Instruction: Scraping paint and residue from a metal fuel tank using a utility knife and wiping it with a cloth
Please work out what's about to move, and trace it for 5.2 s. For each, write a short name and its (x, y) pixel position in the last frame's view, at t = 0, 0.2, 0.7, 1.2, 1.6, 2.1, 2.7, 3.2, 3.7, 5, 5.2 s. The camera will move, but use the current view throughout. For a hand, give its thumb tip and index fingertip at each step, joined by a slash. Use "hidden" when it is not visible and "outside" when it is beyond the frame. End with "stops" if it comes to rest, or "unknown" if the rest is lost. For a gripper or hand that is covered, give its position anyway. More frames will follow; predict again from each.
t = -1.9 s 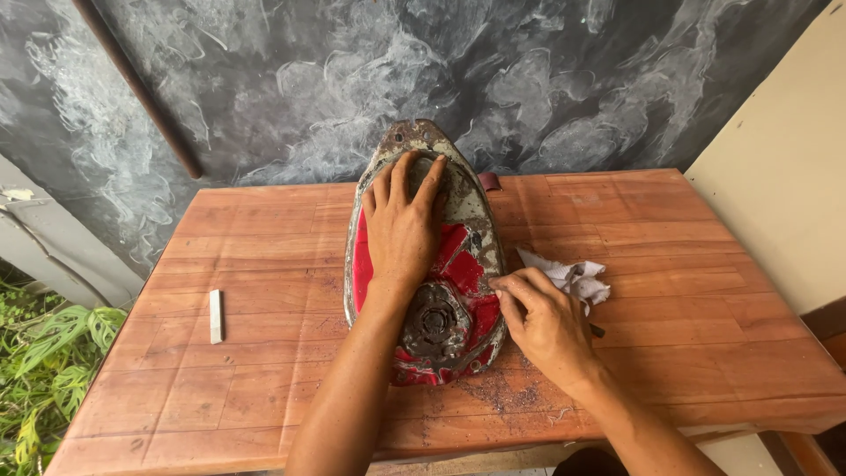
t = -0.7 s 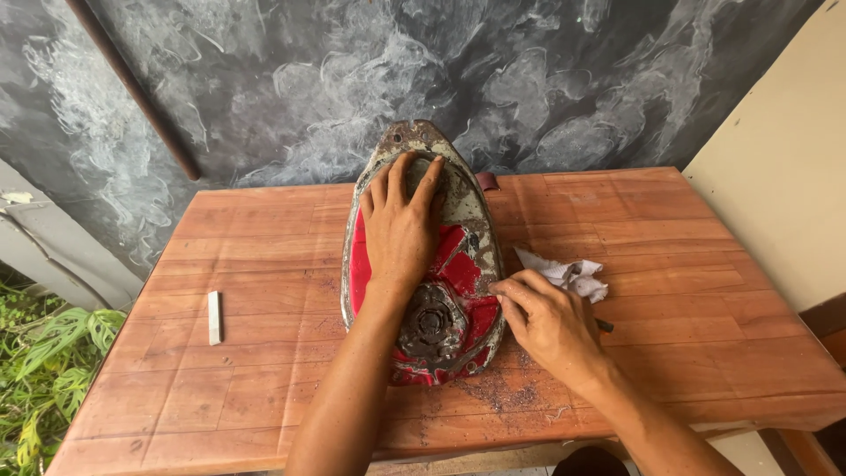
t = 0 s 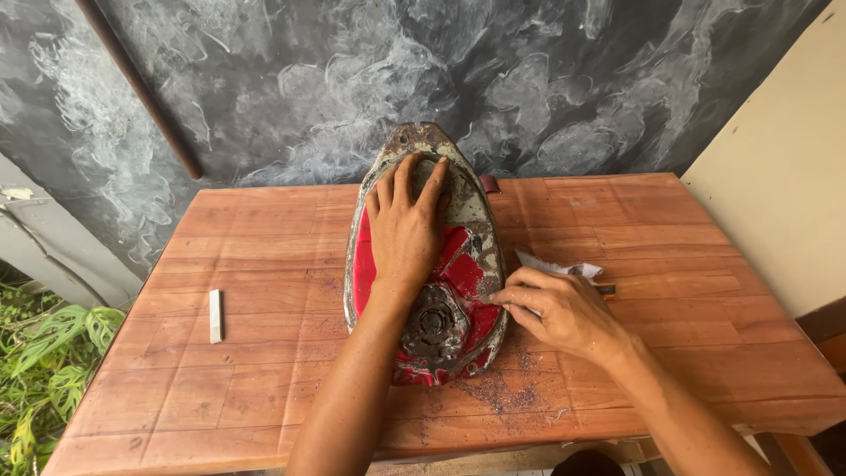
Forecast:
orange and black utility knife: (550, 295) (549, 297) (551, 295) (547, 298) (545, 309) (543, 295) (545, 313) (533, 329) (532, 334) stops
left hand: (447, 197)/(446, 163) (448, 196)/(446, 163) (446, 199)/(446, 162) (445, 200)/(446, 165) (446, 197)/(446, 163) (448, 198)/(449, 163) (443, 202)/(439, 163) (425, 206)/(439, 161) (433, 214)/(437, 162) stops
right hand: (507, 305)/(500, 305) (504, 304)/(498, 306) (508, 305)/(502, 303) (502, 311)/(497, 310) (499, 306)/(493, 304) (498, 301)/(493, 302) (524, 310)/(505, 297) (500, 322)/(485, 292) (501, 324)/(484, 291) (508, 340)/(483, 303) (501, 329)/(481, 294)

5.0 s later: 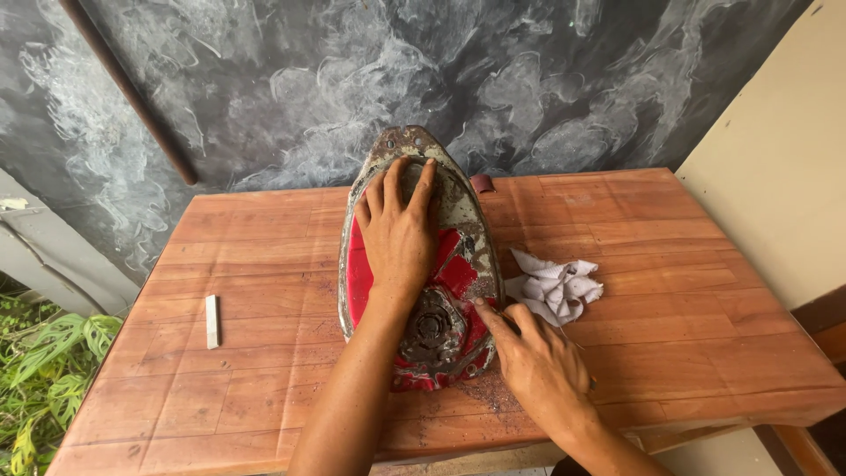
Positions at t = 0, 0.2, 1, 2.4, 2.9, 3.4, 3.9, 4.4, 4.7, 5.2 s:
orange and black utility knife: (533, 341) (531, 336) (526, 335) (525, 329) (523, 330) (529, 336) (559, 331) (565, 349) stops
crumpled white cloth: (554, 284) (554, 284) (554, 284) (554, 284) (554, 284) (554, 284) (554, 284) (546, 283) (499, 227) (469, 329)
right hand: (504, 338)/(479, 301) (498, 327)/(477, 293) (495, 328)/(472, 293) (494, 322)/(470, 290) (486, 320)/(465, 292) (496, 326)/(475, 292) (536, 334)/(522, 314) (545, 297)/(544, 282) (514, 239)/(501, 214) (490, 347)/(465, 348)

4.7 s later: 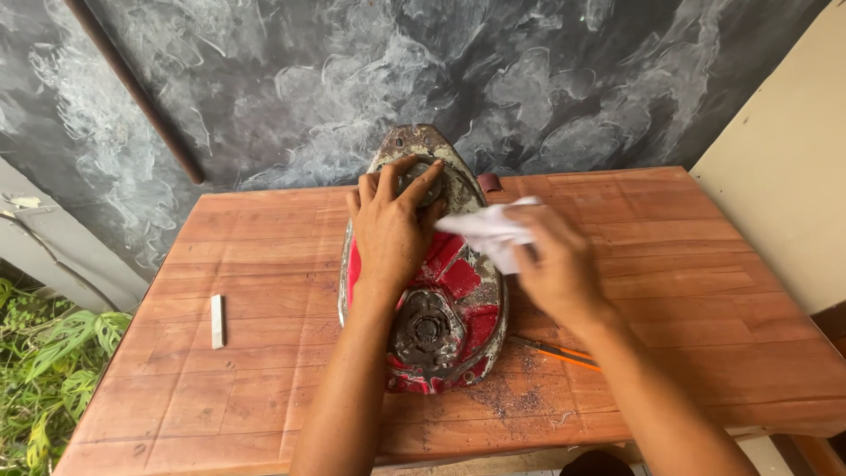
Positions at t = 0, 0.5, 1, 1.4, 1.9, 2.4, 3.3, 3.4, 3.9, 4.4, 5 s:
orange and black utility knife: (560, 353) (560, 353) (560, 353) (560, 353) (560, 353) (560, 353) (560, 353) (568, 353) (567, 314) (547, 293) (546, 289)
crumpled white cloth: (500, 233) (469, 338) (474, 271) (502, 313) (495, 372) (494, 278) (559, 278) stops
right hand: (519, 242)/(504, 217) (492, 353)/(467, 353) (484, 293)/(456, 285) (530, 291)/(515, 279) (513, 377)/(490, 368) (501, 304)/(486, 273) (558, 328)/(554, 314) (545, 360)/(546, 340) (539, 302)/(528, 284) (507, 280)/(494, 270) (499, 273)/(492, 266)

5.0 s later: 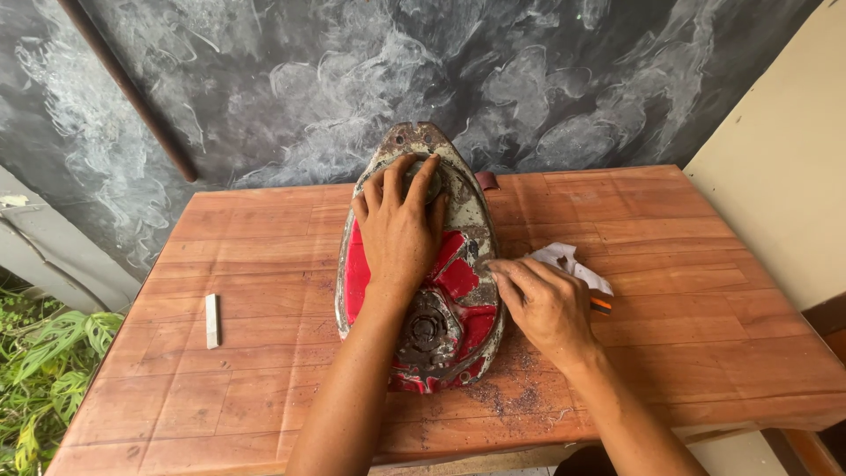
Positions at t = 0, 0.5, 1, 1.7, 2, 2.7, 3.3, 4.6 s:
orange and black utility knife: (549, 287) (554, 303) (553, 305) (549, 308) (543, 309) (551, 306) (548, 312) (540, 316)
right hand: (499, 272)/(491, 264) (497, 293)/(488, 283) (495, 291)/(488, 280) (496, 299)/(489, 292) (502, 311)/(488, 298) (499, 304)/(490, 295) (498, 301)/(489, 289) (493, 298)/(486, 288)

